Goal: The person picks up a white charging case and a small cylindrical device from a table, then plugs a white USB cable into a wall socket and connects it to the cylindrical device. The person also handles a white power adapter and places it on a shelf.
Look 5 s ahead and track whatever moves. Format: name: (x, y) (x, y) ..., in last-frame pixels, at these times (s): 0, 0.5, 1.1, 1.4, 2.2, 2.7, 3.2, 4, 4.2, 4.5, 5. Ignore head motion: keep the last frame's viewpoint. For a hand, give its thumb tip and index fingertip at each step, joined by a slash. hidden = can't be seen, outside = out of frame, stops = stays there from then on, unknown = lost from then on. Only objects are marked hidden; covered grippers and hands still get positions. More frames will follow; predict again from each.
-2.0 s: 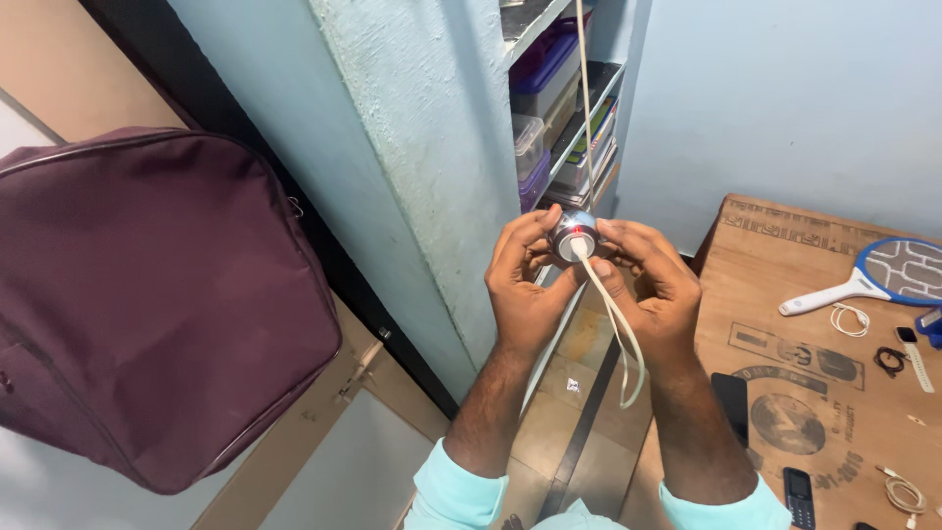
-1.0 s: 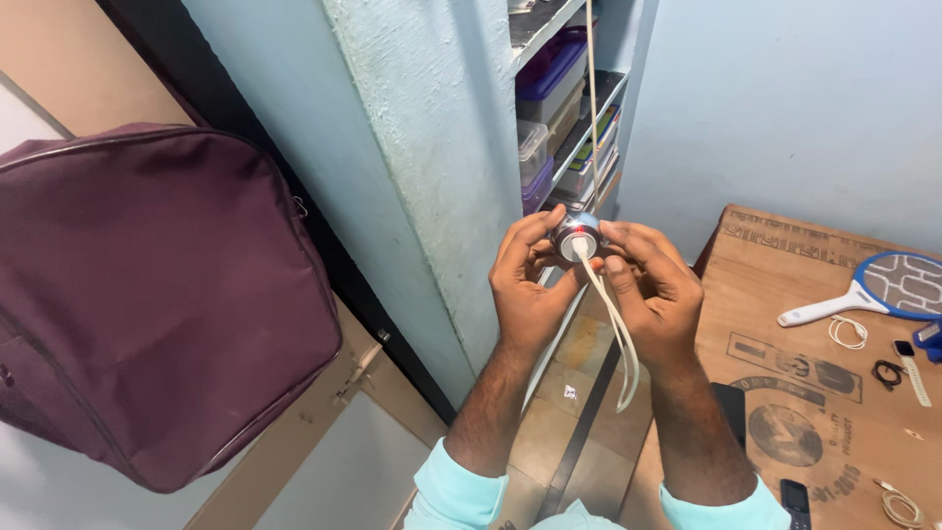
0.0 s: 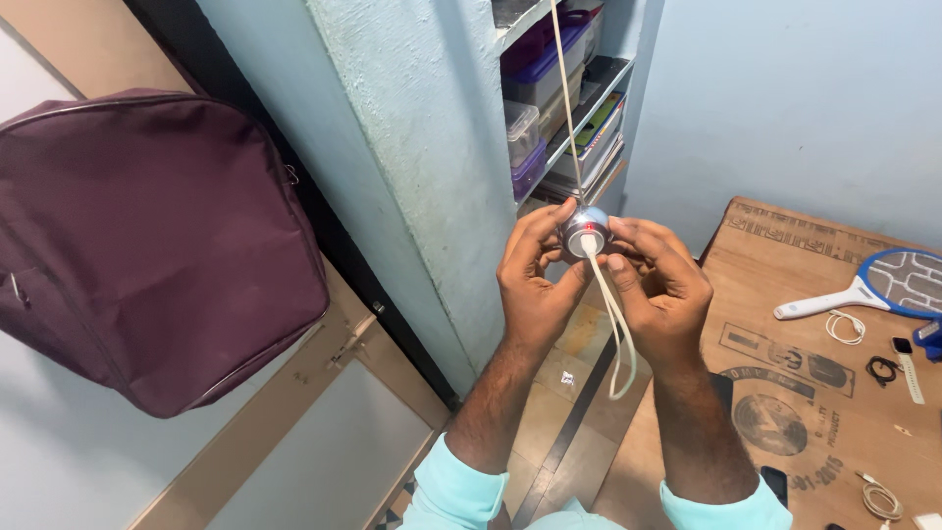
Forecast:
small shiny cylindrical device: (586, 233) (553, 226) (447, 190) (426, 151) (434, 159) (470, 163) (520, 146) (542, 142) (535, 143) (535, 154) (545, 156)
white USB cable: (629, 350) (596, 340) (502, 324) (485, 287) (487, 221) (501, 289) (560, 316) (600, 283) (586, 277) (592, 285) (610, 284)
left hand: (602, 258)/(569, 202) (570, 248)/(537, 200) (470, 213)/(428, 160) (439, 180)/(403, 123) (459, 177)/(415, 133) (492, 176)/(441, 144) (545, 175)/(503, 122) (526, 169)/(513, 120) (521, 174)/(501, 120) (523, 188)/(507, 130) (537, 187)/(520, 135)
right hand: (611, 256)/(617, 224) (584, 243)/(587, 208) (479, 212)/(476, 172) (460, 193)/(458, 144) (453, 204)/(463, 177) (494, 192)/(495, 179) (547, 178)/(549, 135) (557, 166)/(574, 128) (554, 171)/(571, 133) (550, 177)/(567, 138) (555, 182)/(573, 143)

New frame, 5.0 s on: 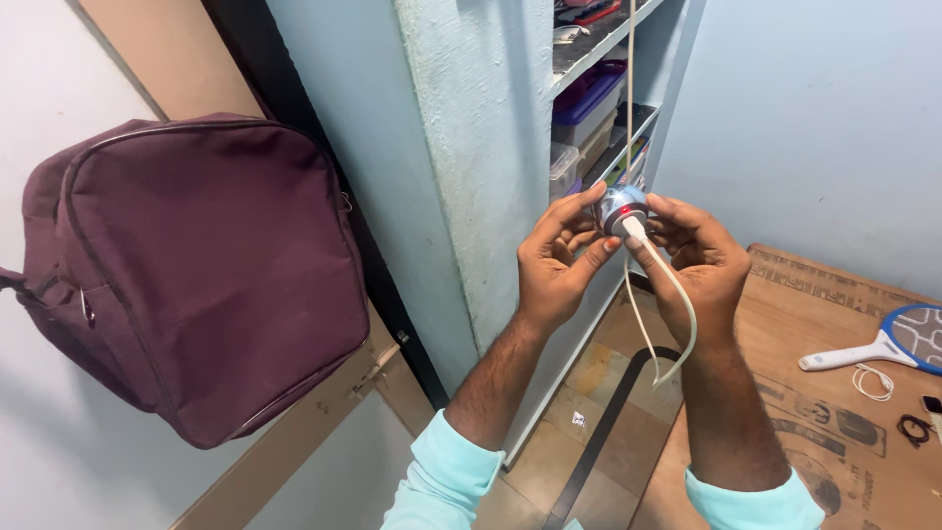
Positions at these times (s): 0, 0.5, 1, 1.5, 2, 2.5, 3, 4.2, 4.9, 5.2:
small shiny cylindrical device: (624, 211) (660, 227) (693, 266) (706, 293) (673, 299) (570, 263) (530, 234) (606, 77) (653, 76) (663, 79)
white USB cable: (689, 346) (727, 360) (764, 394) (787, 417) (761, 413) (625, 368) (568, 334) (658, 170) (613, 222) (624, 228)
left hand: (614, 241)/(600, 189) (643, 260)/(626, 205) (671, 291)/(648, 237) (684, 315)/(660, 262) (653, 322)/(630, 273) (563, 290)/(554, 249) (540, 268)/(536, 234) (599, 129)/(582, 94) (635, 93)/(642, 72) (648, 93)/(645, 56)
right hand: (631, 237)/(653, 200) (659, 253)/(680, 216) (687, 287)/(706, 248) (698, 309)/(717, 266) (662, 321)/(683, 274) (569, 286)/(589, 251) (546, 262)/(563, 234) (615, 113)/(620, 69) (709, 126)/(714, 94) (654, 115)/(661, 61)

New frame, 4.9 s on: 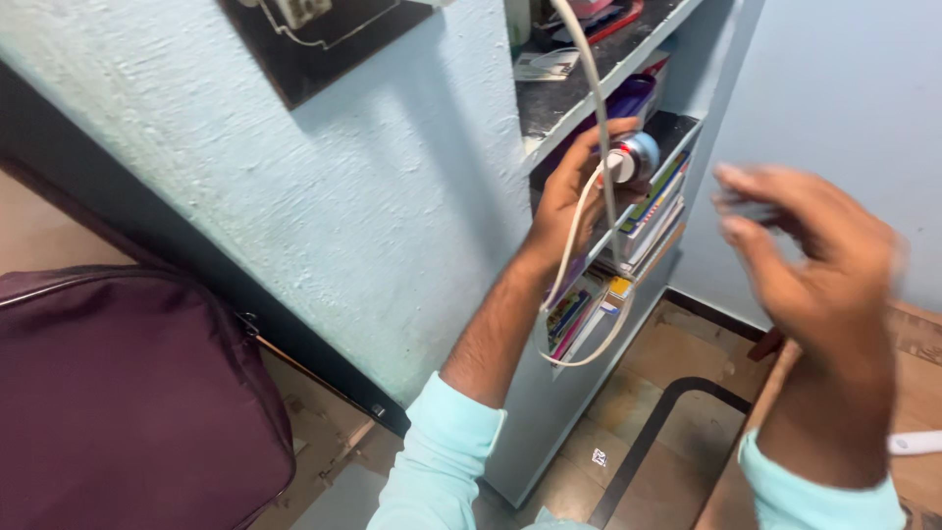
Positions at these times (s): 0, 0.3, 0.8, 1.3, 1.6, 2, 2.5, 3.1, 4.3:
small shiny cylindrical device: (631, 158) (645, 167) (569, 71) (541, 77) (543, 71) (537, 67) (519, 73) (518, 75) (524, 85)
white USB cable: (577, 361) (586, 381) (593, 347) (565, 361) (535, 328) (552, 316) (560, 295) (579, 318) (561, 306)
left hand: (611, 170)/(626, 129) (630, 172)/(630, 106) (563, 216)/(642, 218) (525, 286)/(616, 293) (487, 284)/(560, 264) (516, 288)/(575, 281) (560, 282)/(571, 267) (580, 319)/(552, 287) (536, 366)/(569, 272)
right hand: (719, 235)/(726, 193) (639, 203)/(645, 130) (565, 93)/(565, 50) (531, 100)/(549, 69) (529, 98)/(557, 60) (533, 97)/(544, 52) (524, 96)/(511, 49) (527, 94)/(517, 45) (778, 271)/(760, 215)

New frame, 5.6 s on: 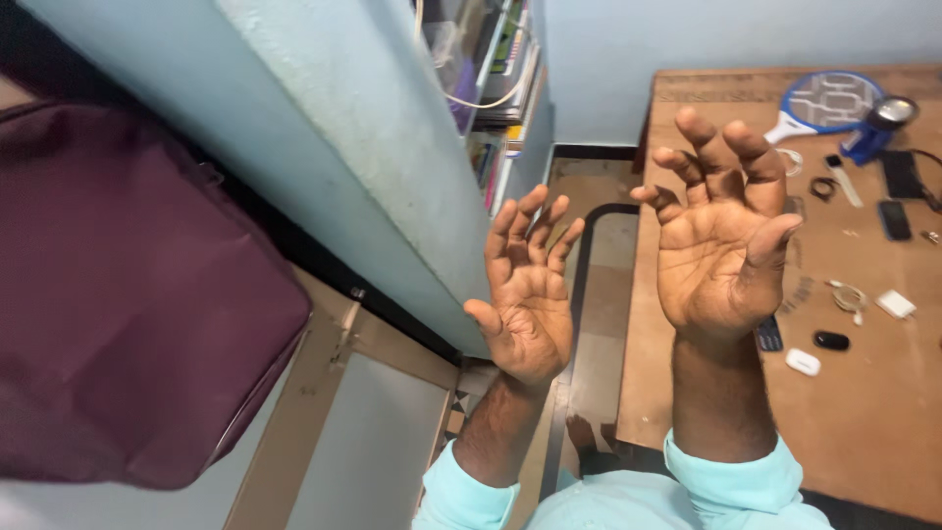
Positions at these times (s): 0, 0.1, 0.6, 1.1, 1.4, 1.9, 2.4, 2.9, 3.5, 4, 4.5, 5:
left hand: (470, 306)/(510, 204) (521, 308)/(553, 220) (802, 380)/(821, 293) outside outside outside outside outside outside outside outside outside
right hand: (790, 230)/(733, 148) (840, 266)/(772, 179) outside outside outside outside outside outside outside outside outside outside

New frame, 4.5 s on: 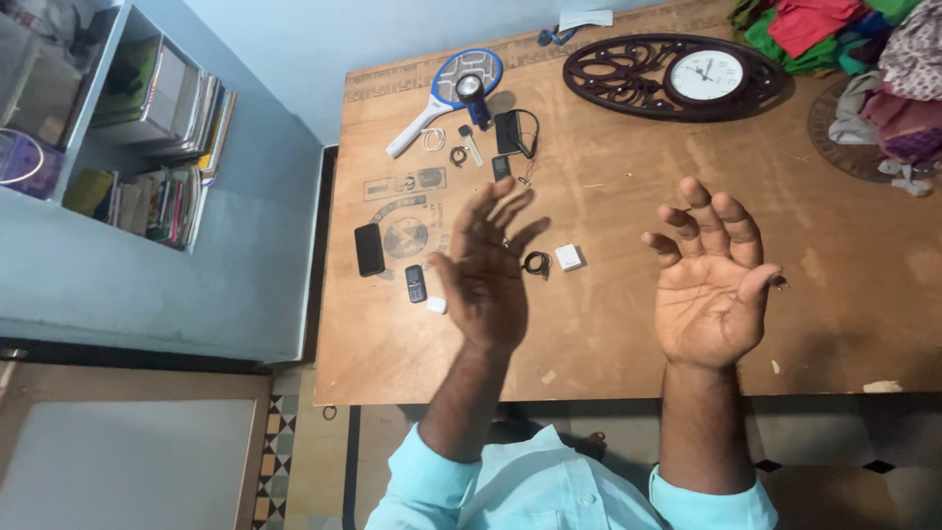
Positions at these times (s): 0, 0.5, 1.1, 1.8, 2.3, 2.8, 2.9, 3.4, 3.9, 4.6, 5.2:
white earbud charging case: (436, 305) (436, 305) (436, 305) (436, 305) (436, 305) (436, 305) (433, 325) (453, 329) (429, 328) (414, 326) (399, 318)
left hand: (433, 258)/(495, 191) (374, 217)/(426, 149) (490, 200)/(553, 150) (350, 300)/(368, 237) (296, 308)/(328, 272) (408, 342)/(420, 337) (425, 358)/(435, 354) (425, 371)/(434, 368) (422, 342)/(421, 333) (404, 335)/(406, 328) (389, 320)/(396, 319)
right hand: (775, 270)/(717, 207) (740, 216)/(698, 151) (713, 154)/(667, 116) (538, 124)/(501, 119) (419, 193)/(415, 174) (434, 325)/(436, 309) (441, 333)/(442, 317) (456, 338)/(448, 319) (432, 333)/(432, 319) (419, 304)/(414, 312) (404, 308)/(401, 305)

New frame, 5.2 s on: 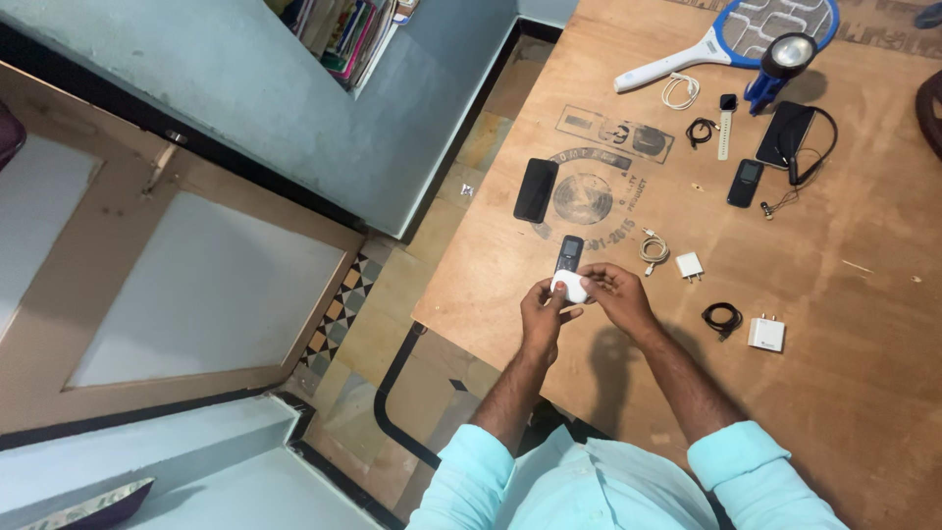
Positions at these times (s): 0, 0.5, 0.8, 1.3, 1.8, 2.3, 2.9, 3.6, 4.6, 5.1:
white earbud charging case: (570, 286) (559, 287) (540, 274) (505, 253) (503, 250) (514, 252) (521, 262) stops
black oval earbud case: (624, 285) (624, 285) (624, 285) (624, 285) (624, 285) (624, 285) (623, 288) (572, 300) (544, 278) (544, 278)
left hand: (560, 284)/(564, 282) (554, 286)/(548, 275) (528, 282)/(530, 266) (496, 282)/(499, 263) (500, 304)/(501, 287) (501, 303)/(510, 292) (517, 334)/(523, 330) (531, 339)/(538, 334) (509, 336)/(513, 327) (471, 310)/(486, 287)
right hand: (585, 281)/(579, 272) (558, 302)/(559, 275) (534, 288)/(538, 268) (500, 256)/(507, 254) (491, 251)/(505, 240) (503, 258)/(519, 241) (607, 306)/(618, 283) (570, 309)/(579, 295) (558, 311)/(573, 295) (588, 294)/(595, 275)

